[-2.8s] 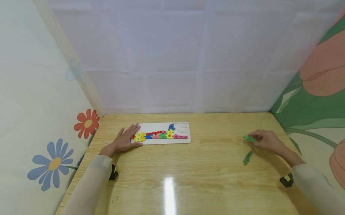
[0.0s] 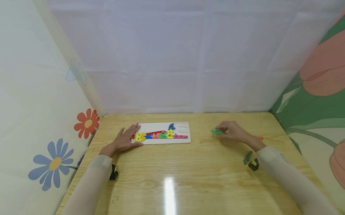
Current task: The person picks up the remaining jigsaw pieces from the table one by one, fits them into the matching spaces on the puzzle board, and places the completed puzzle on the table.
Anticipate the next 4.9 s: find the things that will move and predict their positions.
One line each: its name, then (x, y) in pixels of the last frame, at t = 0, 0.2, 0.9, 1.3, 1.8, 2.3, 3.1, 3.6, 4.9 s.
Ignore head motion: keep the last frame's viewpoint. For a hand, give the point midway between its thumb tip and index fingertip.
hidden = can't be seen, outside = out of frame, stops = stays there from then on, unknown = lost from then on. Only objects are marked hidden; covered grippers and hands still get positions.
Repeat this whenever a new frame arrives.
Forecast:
light green puzzle piece: (217, 131) (216, 132) (210, 132) (207, 132) (203, 132) (199, 131) (192, 131) (189, 130) (181, 131)
right hand: (212, 132) (211, 132) (205, 133) (203, 133) (198, 133) (194, 133) (187, 132) (183, 131) (175, 131)

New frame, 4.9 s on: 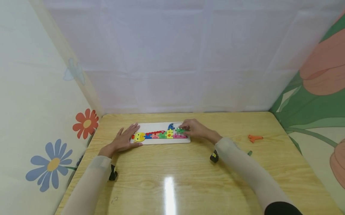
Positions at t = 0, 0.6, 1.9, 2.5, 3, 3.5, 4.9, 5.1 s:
right hand: (175, 131) (173, 132) (172, 133) (172, 133) (173, 133) (178, 133) (195, 133) (198, 133)

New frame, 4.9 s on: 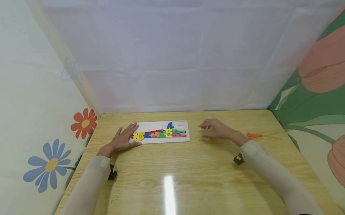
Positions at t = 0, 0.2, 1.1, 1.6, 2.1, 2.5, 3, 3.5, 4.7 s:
right hand: (194, 132) (197, 131) (211, 129) (219, 128) (226, 128) (231, 129) (237, 131) (242, 134) (245, 136)

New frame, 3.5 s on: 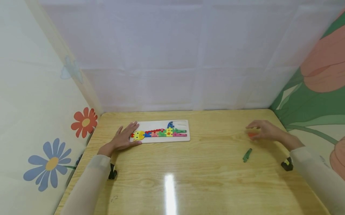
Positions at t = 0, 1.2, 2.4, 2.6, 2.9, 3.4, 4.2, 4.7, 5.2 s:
orange puzzle piece: (253, 136) (254, 136) (254, 135) (254, 135) (254, 136) (254, 135) (251, 132) (248, 129) (246, 127)

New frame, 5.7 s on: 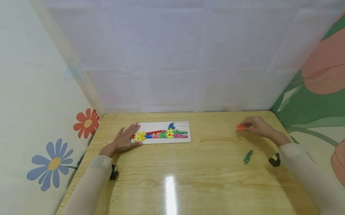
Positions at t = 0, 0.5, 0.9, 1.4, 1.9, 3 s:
orange puzzle piece: (242, 127) (236, 125) (231, 126) (226, 125) (221, 123) (211, 123)
right hand: (235, 128) (229, 127) (225, 127) (219, 126) (214, 124) (205, 124)

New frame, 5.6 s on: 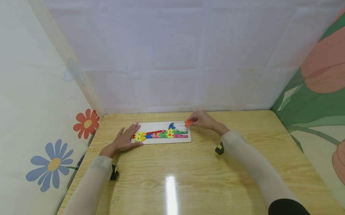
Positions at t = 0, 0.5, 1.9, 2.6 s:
orange puzzle piece: hidden (186, 124) (180, 125) (177, 126)

